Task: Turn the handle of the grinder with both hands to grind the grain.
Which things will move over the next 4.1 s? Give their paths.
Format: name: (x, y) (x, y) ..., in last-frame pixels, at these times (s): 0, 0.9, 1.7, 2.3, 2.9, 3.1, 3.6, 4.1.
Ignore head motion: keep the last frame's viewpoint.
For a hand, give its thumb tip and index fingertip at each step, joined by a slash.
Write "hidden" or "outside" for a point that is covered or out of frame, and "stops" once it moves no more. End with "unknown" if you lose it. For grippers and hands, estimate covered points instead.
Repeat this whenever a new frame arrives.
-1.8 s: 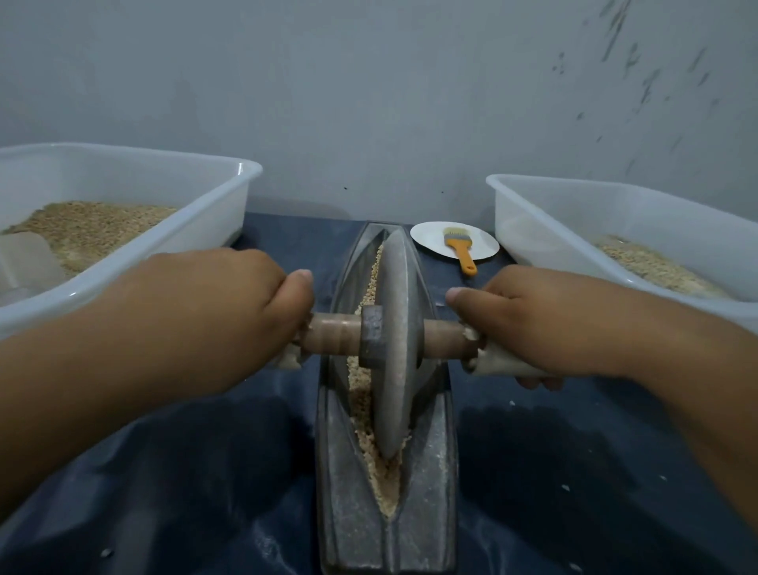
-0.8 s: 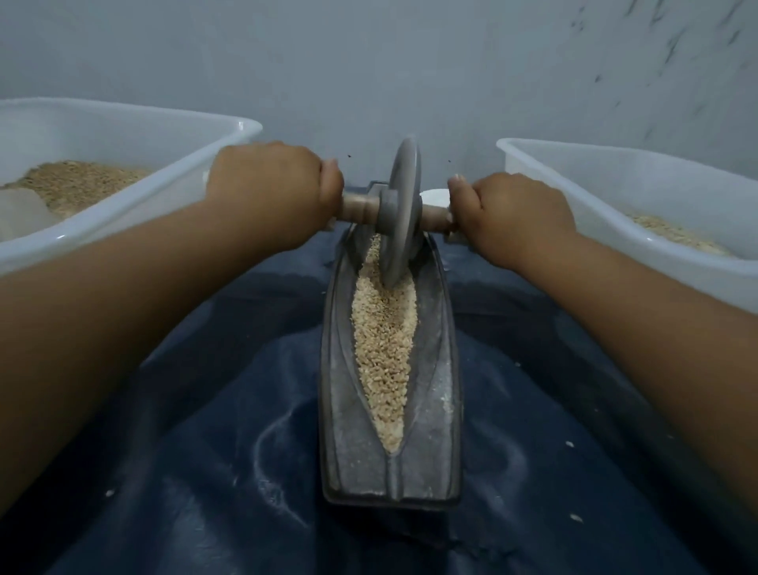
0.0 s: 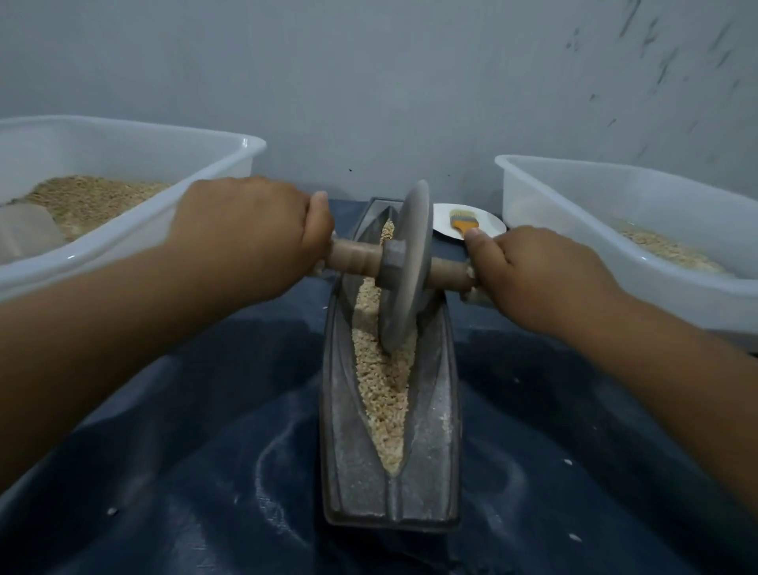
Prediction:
metal grinding wheel with wooden axle handle: (406, 267) (418, 322) (399, 261) (400, 285) (397, 286) (410, 318) (405, 246) (408, 319)
left hand: (270, 247)/(288, 214) (288, 231)/(247, 296) (287, 248)/(298, 204) (279, 276)/(248, 273) (282, 270)/(248, 288) (256, 231)/(254, 291) (287, 230)/(292, 175) (253, 234)/(236, 299)
right hand: (468, 226)/(496, 286) (517, 257)/(534, 353) (475, 215)/(499, 273) (480, 235)/(511, 304) (481, 233)/(504, 301) (526, 259)/(515, 332) (475, 208)/(492, 266) (518, 255)/(528, 339)

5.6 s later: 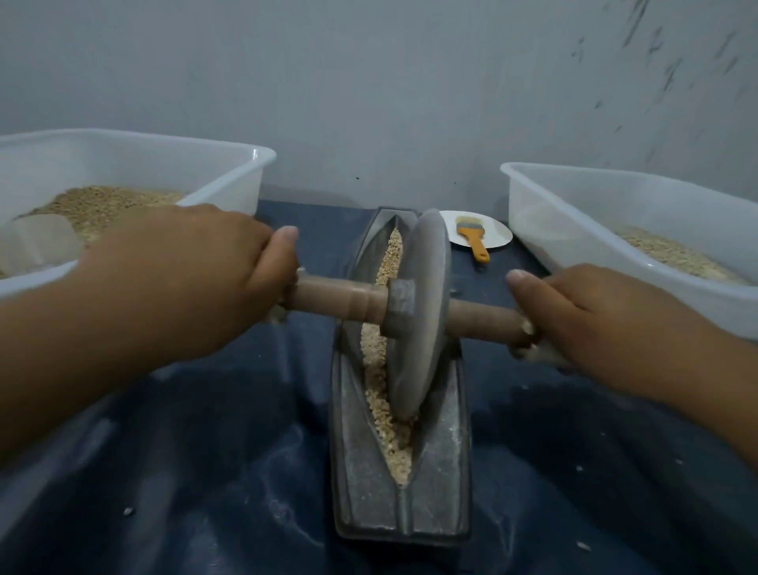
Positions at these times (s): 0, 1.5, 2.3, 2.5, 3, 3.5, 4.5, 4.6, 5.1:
metal grinding wheel with wooden axle handle: (419, 313) (407, 264) (413, 312) (416, 261) (411, 257) (424, 331) (417, 313) (422, 328) (407, 243)
left hand: (290, 229)/(243, 284) (288, 237)/(289, 195) (326, 252)/(268, 294) (332, 222)/(327, 198) (340, 211)/(316, 223) (326, 242)/(258, 291) (309, 268)/(272, 253) (312, 247)/(230, 274) (327, 215)/(322, 177)
right hand: (508, 267)/(537, 339) (492, 217)/(508, 279) (476, 253)/(504, 328) (465, 215)/(482, 272) (460, 221)/(486, 276) (504, 270)/(502, 356) (478, 264)/(512, 337) (491, 273)/(522, 349) (460, 200)/(479, 257)

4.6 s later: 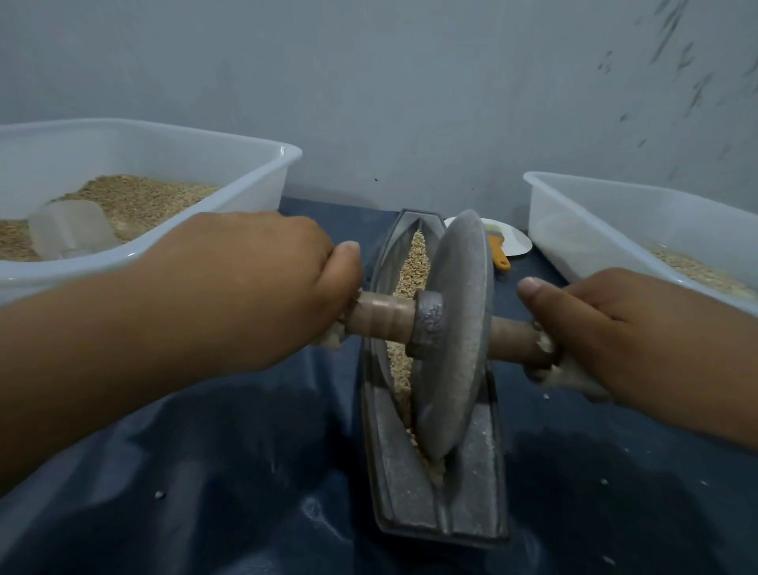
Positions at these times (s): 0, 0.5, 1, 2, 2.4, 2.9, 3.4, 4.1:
metal grinding wheel with wooden axle handle: (452, 332) (433, 246) (442, 323) (432, 292) (446, 295) (438, 284) (435, 321) (443, 320)
left hand: (346, 245)/(264, 268) (355, 215)/(351, 177) (346, 247)/(270, 284) (356, 231)/(287, 261) (336, 258)/(361, 222) (336, 255)/(343, 224) (347, 259)/(312, 310) (359, 246)/(291, 286)
right hand: (529, 280)/(549, 358) (488, 207)/(505, 264) (531, 270)/(528, 345) (493, 238)/(523, 302) (502, 251)/(528, 319) (505, 246)/(531, 281) (513, 266)/(548, 342) (515, 274)/(550, 349)

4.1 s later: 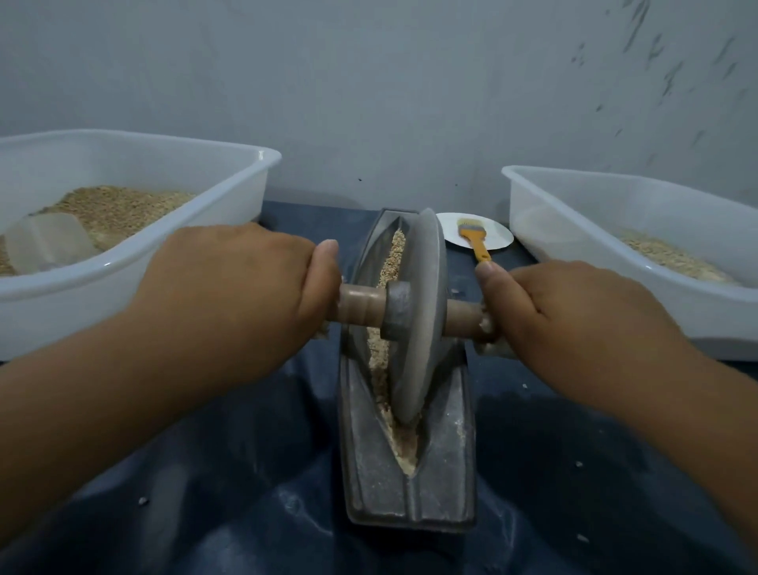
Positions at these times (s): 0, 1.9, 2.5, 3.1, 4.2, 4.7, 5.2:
metal grinding wheel with wooden axle handle: (418, 314) (415, 325) (407, 220) (428, 325) (422, 319) (413, 240) (415, 313)
left hand: (333, 246)/(267, 289) (332, 243)/(275, 280) (334, 194)/(325, 136) (316, 229)/(283, 265) (312, 238)/(275, 295) (331, 220)/(322, 187) (315, 250)/(264, 270)
right hand: (485, 267)/(524, 338) (475, 261)/(501, 335) (460, 175)/(474, 223) (541, 265)/(491, 325) (507, 264)/(513, 344) (479, 204)/(497, 254) (525, 262)/(533, 331)

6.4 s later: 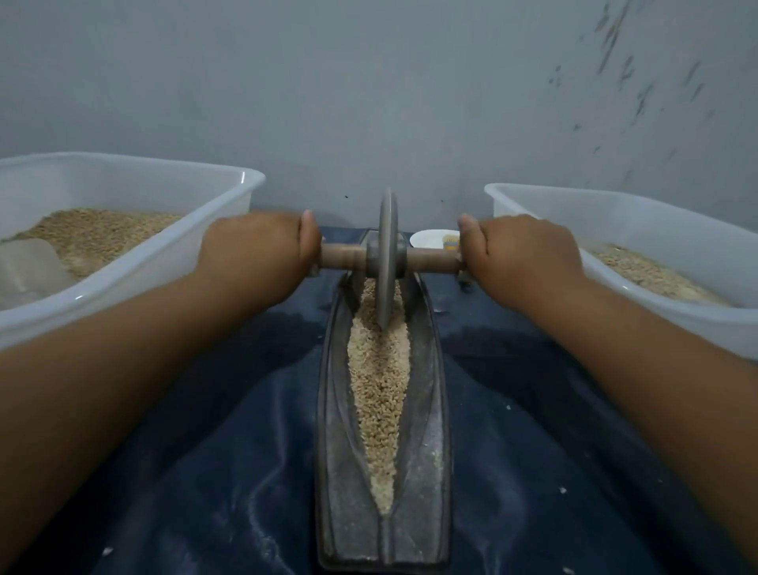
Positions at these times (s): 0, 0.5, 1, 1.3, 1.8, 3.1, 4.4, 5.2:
metal grinding wheel with wooden axle handle: (387, 257) (391, 345) (387, 256) (398, 308) (392, 353) (391, 249) (399, 333) (397, 351)
left hand: (302, 253)/(309, 197) (289, 281)/(248, 341) (318, 236)/(324, 207) (337, 245)/(301, 292) (328, 282)/(261, 340) (325, 222)/(311, 227) (310, 270)/(281, 274) (292, 383)/(282, 327)
right hand: (462, 214)/(482, 264) (502, 294)/(512, 362) (426, 207)/(448, 252) (442, 269)/(473, 328) (438, 280)/(476, 369) (433, 206)/(456, 254) (430, 295)/(464, 363) (493, 408)/(476, 354)

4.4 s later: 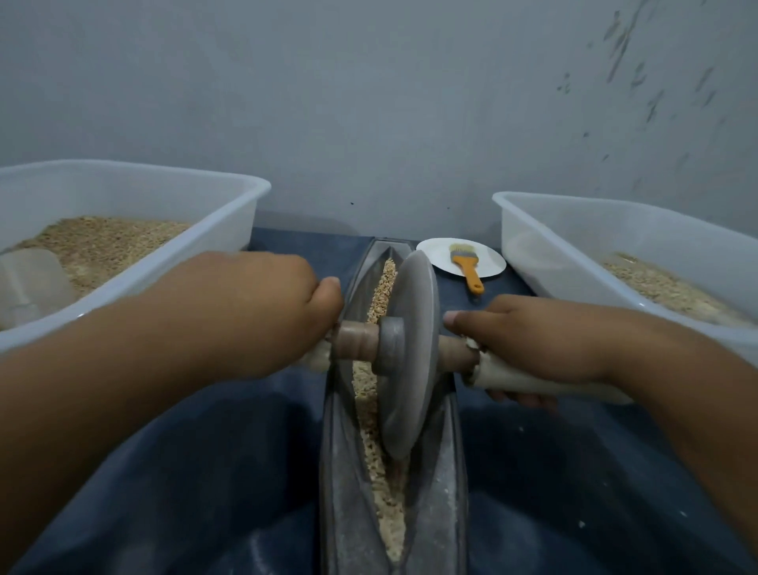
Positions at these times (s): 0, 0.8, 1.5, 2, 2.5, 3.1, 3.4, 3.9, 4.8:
metal grinding wheel with wooden axle handle: (407, 351) (406, 373) (415, 293) (404, 359) (404, 263) (398, 335) (405, 368) (402, 342) (406, 362)
left hand: (316, 284)/(286, 289) (296, 405)/(287, 346) (328, 279)/(322, 271) (282, 369)/(266, 346) (328, 261)/(326, 254) (302, 338)/(284, 329) (283, 385)/(269, 360) (301, 338)/(282, 329) (287, 358)/(274, 340)
right hand: (439, 311)/(475, 383) (507, 436)/(488, 376) (466, 320)/(484, 322) (482, 394)/(496, 382) (457, 287)/(468, 284) (477, 365)/(500, 353) (493, 413)/(479, 375) (478, 370)/(490, 359) (496, 418)/(477, 383)

